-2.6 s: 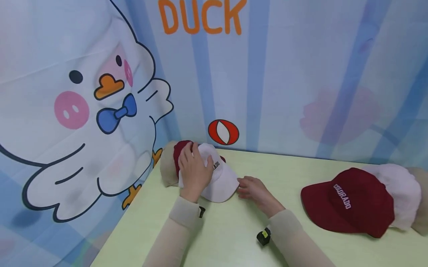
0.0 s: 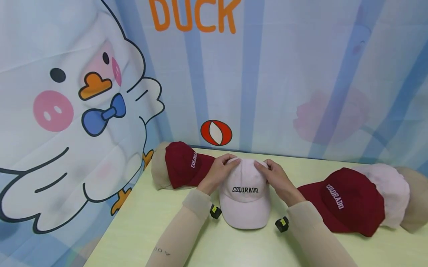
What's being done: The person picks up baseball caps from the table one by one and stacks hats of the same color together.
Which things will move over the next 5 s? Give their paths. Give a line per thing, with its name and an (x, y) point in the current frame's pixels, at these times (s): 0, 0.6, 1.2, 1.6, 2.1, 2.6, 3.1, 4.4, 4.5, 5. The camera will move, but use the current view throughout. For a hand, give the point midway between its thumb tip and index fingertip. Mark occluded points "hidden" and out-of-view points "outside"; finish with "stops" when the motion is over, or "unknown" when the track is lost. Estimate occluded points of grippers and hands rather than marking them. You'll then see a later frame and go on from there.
pale pink baseball cap: (245, 192) (243, 184) stops
dark red baseball cap: (343, 201) (343, 201) (343, 201) (343, 201) (343, 201) (343, 201) (341, 201) (332, 204) (330, 207) (319, 213)
left hand: (238, 157) (231, 155) (234, 155) (248, 156) (282, 179) (289, 193) (293, 196) (288, 189) (290, 183) (294, 178)
right hand: (255, 164) (254, 159) (257, 160) (268, 163) (310, 168) (354, 172) (356, 179) (327, 169) (323, 170) (308, 173)

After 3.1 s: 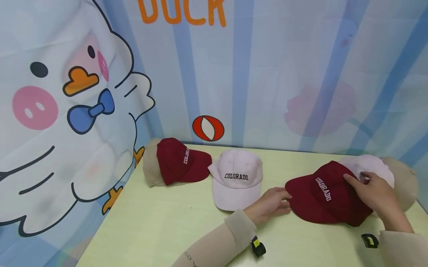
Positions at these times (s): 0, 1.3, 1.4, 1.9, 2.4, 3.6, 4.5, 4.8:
dark red baseball cap: (330, 193) (321, 196) (318, 199) (309, 205) (299, 194) (294, 188) stops
left hand: (284, 189) (280, 183) (282, 177) (285, 172) (276, 165) (270, 164) (245, 163) (224, 157)
right hand: (344, 171) (317, 162) (313, 163) (298, 167) (298, 160) (291, 153) (260, 160) (236, 165)

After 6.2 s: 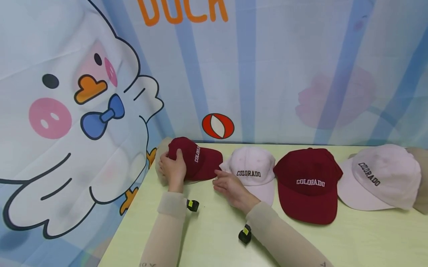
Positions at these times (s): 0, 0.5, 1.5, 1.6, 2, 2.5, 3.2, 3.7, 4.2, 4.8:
dark red baseball cap: (193, 159) (194, 158) (200, 157) (203, 158) (217, 165) (232, 175) (259, 196) (279, 204) (300, 206) (312, 198)
left hand: (176, 150) (177, 146) (181, 137) (183, 137) (198, 142) (216, 147) (247, 159) (264, 164) (279, 163) (285, 166)
right hand: (215, 173) (217, 173) (231, 159) (231, 158) (233, 153) (243, 146) (260, 154) (280, 161) (302, 163) (314, 158)

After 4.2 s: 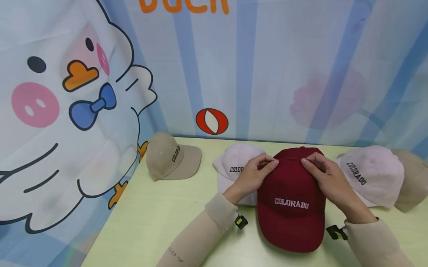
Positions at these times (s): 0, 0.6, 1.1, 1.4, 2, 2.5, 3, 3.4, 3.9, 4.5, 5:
dark red baseball cap: (292, 202) (302, 196) (300, 190) (301, 191) (301, 192) (307, 185) stops
beige baseball cap: (171, 156) (171, 156) (171, 156) (171, 156) (171, 156) (171, 156) (171, 156) (171, 156) (173, 156) (174, 155) (179, 151)
left hand: (272, 161) (279, 164) (285, 175) (286, 178) (283, 177) (250, 154) (202, 145) (172, 144) (155, 149) (160, 144) (165, 136)
right hand: (295, 161) (306, 156) (307, 154) (306, 153) (306, 153) (267, 159) (230, 161) (211, 163) (197, 169) (198, 169) (204, 161)

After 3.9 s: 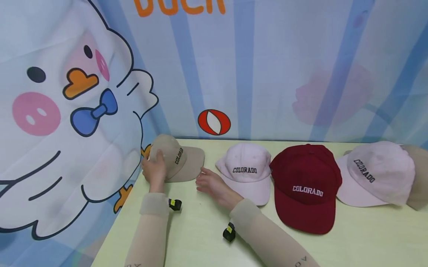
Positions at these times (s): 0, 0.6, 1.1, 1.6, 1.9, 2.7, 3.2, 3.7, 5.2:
beige baseball cap: (175, 158) (177, 157) (180, 153) (195, 158) (210, 165) (243, 192) (255, 211) (268, 230) (262, 230)
left hand: (157, 151) (163, 146) (167, 138) (184, 136) (200, 141) (235, 161) (243, 176) (244, 193) (299, 187)
right hand: (200, 171) (201, 171) (207, 163) (220, 157) (230, 155) (254, 153) (268, 173) (273, 190) (316, 179)

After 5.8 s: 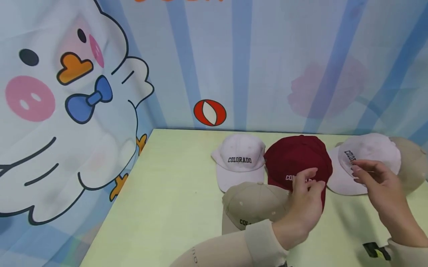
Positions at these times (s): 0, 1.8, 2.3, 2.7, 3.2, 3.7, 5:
pale pink baseball cap: (364, 159) (364, 162) (374, 161) (378, 159) (372, 148) (350, 137) (288, 143)
right hand: (342, 162) (371, 142) (388, 138) (394, 133) (392, 120) (374, 108) (293, 107)

